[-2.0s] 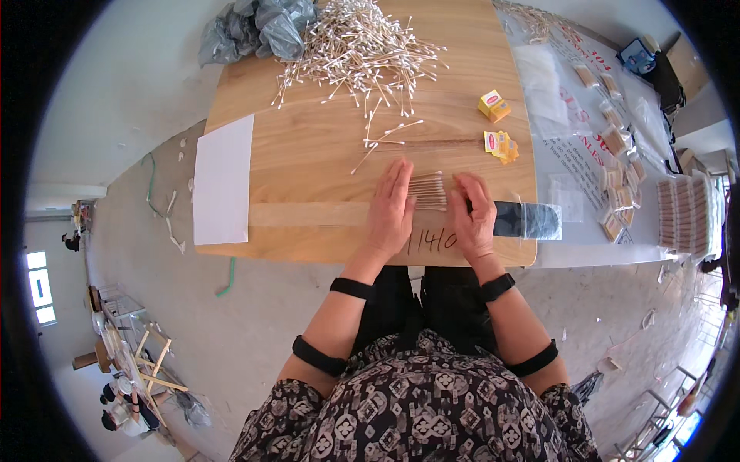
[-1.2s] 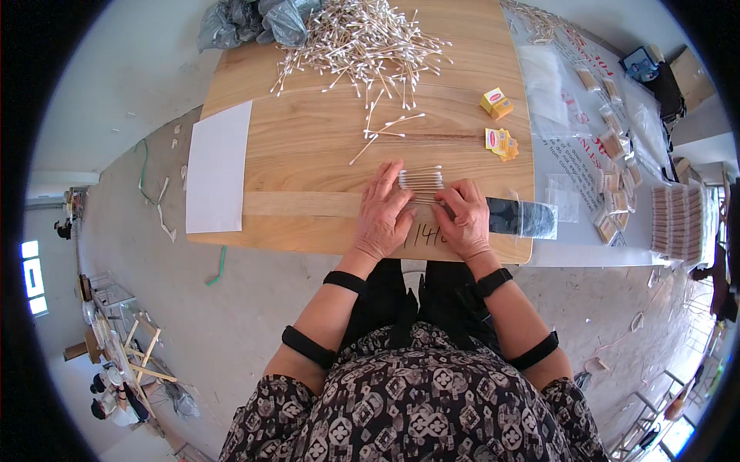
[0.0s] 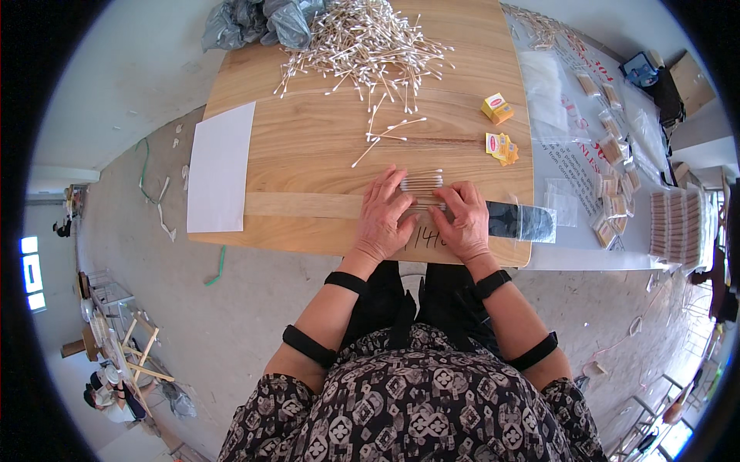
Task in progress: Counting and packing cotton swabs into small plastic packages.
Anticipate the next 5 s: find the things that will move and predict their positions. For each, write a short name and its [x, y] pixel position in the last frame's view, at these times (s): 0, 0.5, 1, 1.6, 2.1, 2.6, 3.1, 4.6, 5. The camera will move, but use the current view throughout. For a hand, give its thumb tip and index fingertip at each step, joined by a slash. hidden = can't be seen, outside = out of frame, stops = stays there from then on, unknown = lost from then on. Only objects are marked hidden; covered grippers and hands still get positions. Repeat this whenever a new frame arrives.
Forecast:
left hand: [414, 218]/[411, 206] [414, 218]/[414, 198] [414, 218]/[413, 199] [415, 217]/[414, 194] [416, 217]/[415, 190] [424, 213]/[410, 169] [427, 213]/[412, 170] [375, 168]/[375, 163] [385, 154]/[384, 141]
right hand: [434, 211]/[439, 194] [434, 211]/[439, 197] [433, 210]/[439, 191] [432, 210]/[438, 190] [431, 209]/[438, 187] [432, 207]/[443, 180] [435, 204]/[443, 178] [432, 203]/[441, 187] [432, 204]/[441, 187]

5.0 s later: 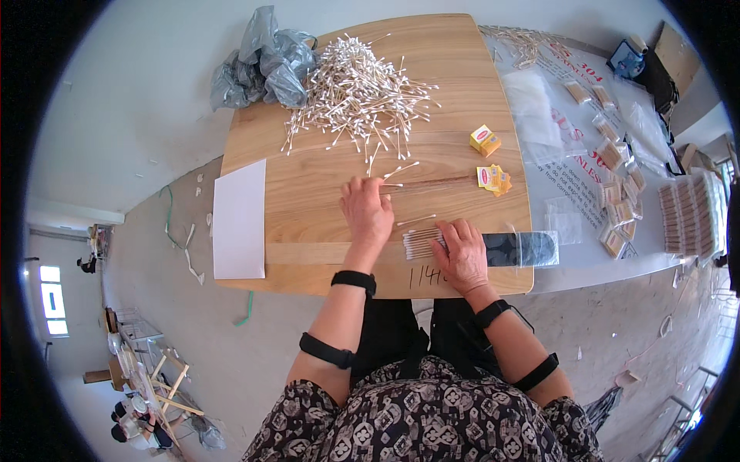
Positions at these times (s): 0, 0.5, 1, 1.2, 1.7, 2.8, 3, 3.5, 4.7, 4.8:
first row of cotton swabs: [421, 244] [420, 243] [433, 243] [425, 243] [432, 243] [432, 243] [452, 244] [494, 247] [512, 245] [515, 245]
left hand: [387, 200]/[385, 188] [382, 191]/[382, 189] [415, 227]/[420, 222] [404, 227]/[401, 208] [427, 245]/[414, 212] [435, 277]/[421, 235] unknown
right hand: [434, 242]/[441, 225] [434, 243]/[440, 227] [452, 232]/[452, 217] [458, 225]/[459, 207] [453, 232]/[455, 212] [446, 272]/[453, 236] [511, 253]/[522, 251] [514, 249]/[519, 250] [538, 237]/[534, 237] [536, 237]/[532, 237]

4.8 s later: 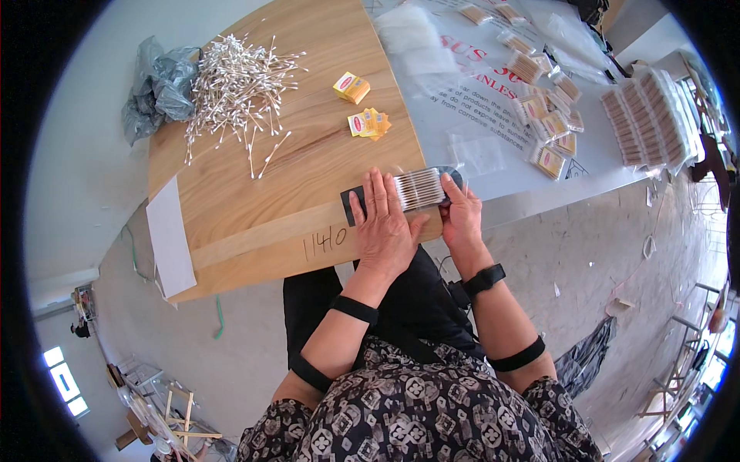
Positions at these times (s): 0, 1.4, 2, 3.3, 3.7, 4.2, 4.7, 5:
yellow paper label: hidden [352, 125] [392, 191] [419, 193] stops
second row of cotton swabs: hidden hidden hidden hidden hidden hidden [317, 178] [302, 196]
left hand: [423, 216]/[385, 176] [352, 126]/[342, 127] [383, 182]/[381, 186] [411, 238]/[409, 201] [424, 234]/[409, 194] [301, 169]/[272, 146] [313, 205]/[293, 178] [264, 158]/[253, 153]
right hand: [446, 175]/[443, 175] [441, 186]/[441, 183] [439, 179]/[440, 179] [449, 173]/[444, 179] [447, 174]/[443, 177] [493, 179]/[489, 175] [340, 203]/[335, 175] [321, 196]/[317, 176]

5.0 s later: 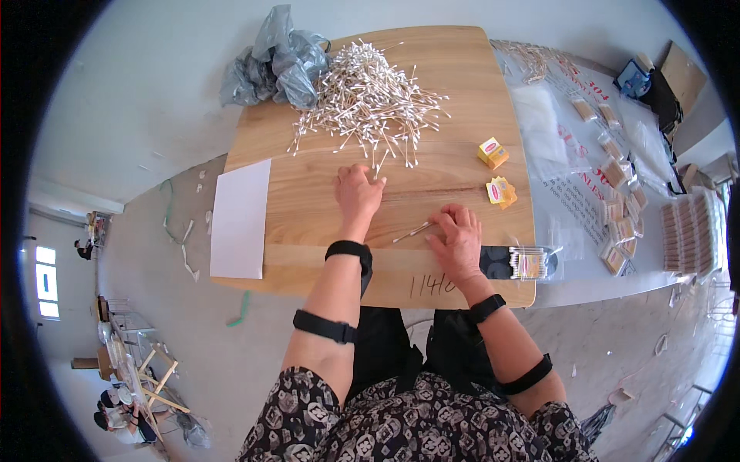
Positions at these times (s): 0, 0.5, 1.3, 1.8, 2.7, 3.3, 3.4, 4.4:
second row of cotton swabs: [413, 232] [424, 241] [432, 247] [424, 243] [423, 248] [431, 247] [432, 248] [429, 237]
left hand: [379, 181]/[368, 171] [411, 235]/[412, 228] [410, 242]/[391, 215] [383, 221]/[382, 206] [412, 190]/[403, 191] [430, 224]/[412, 187] [430, 225]/[412, 188] [433, 258]/[414, 219]
right hand: [433, 239]/[437, 220] [438, 249]/[440, 242] [456, 235]/[454, 222] [460, 231]/[462, 219] [444, 244]/[449, 230] [451, 239]/[453, 227] [451, 238]/[453, 225] [443, 242]/[442, 223]

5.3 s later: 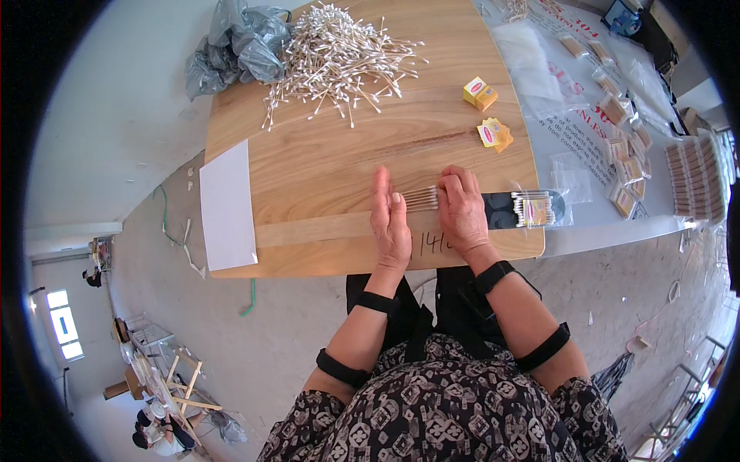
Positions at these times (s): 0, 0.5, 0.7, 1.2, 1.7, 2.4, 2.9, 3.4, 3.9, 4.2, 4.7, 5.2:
left hand: [402, 194]/[385, 168] [399, 194]/[385, 169] [397, 194]/[385, 169] [391, 192]/[383, 170] [391, 191]/[383, 169] [399, 179]/[390, 161] [363, 106]/[366, 93] [386, 128]/[380, 126] [386, 141]/[383, 139] [404, 162]/[396, 156] [387, 147]/[381, 139] [390, 164]/[388, 163]
right hand: [442, 192]/[443, 182] [441, 201]/[441, 194] [439, 204]/[439, 198] [439, 206]/[438, 198] [439, 205]/[437, 192] stops

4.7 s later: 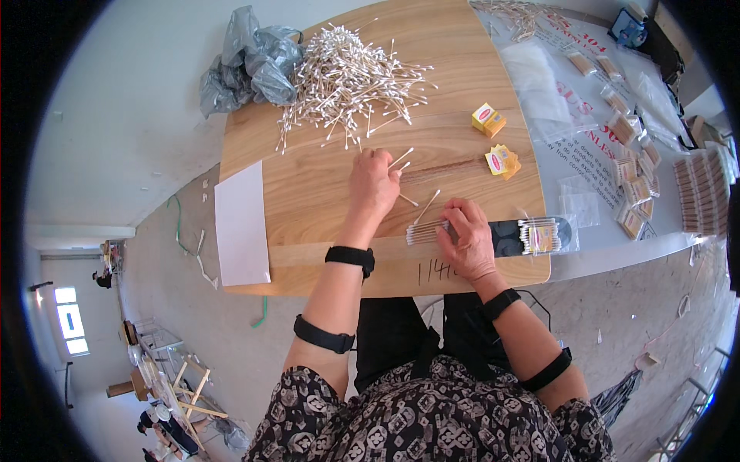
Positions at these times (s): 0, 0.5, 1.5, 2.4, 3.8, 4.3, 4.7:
second row of cotton swabs: [424, 233] [424, 233] [424, 231] [425, 228] [429, 222] [433, 222] [439, 222]
left hand: [397, 173]/[391, 165] [400, 189]/[398, 189] [411, 183]/[407, 182] [385, 144]/[378, 145] [414, 193]/[419, 194] [407, 202]/[402, 181] [442, 256]/[422, 210]

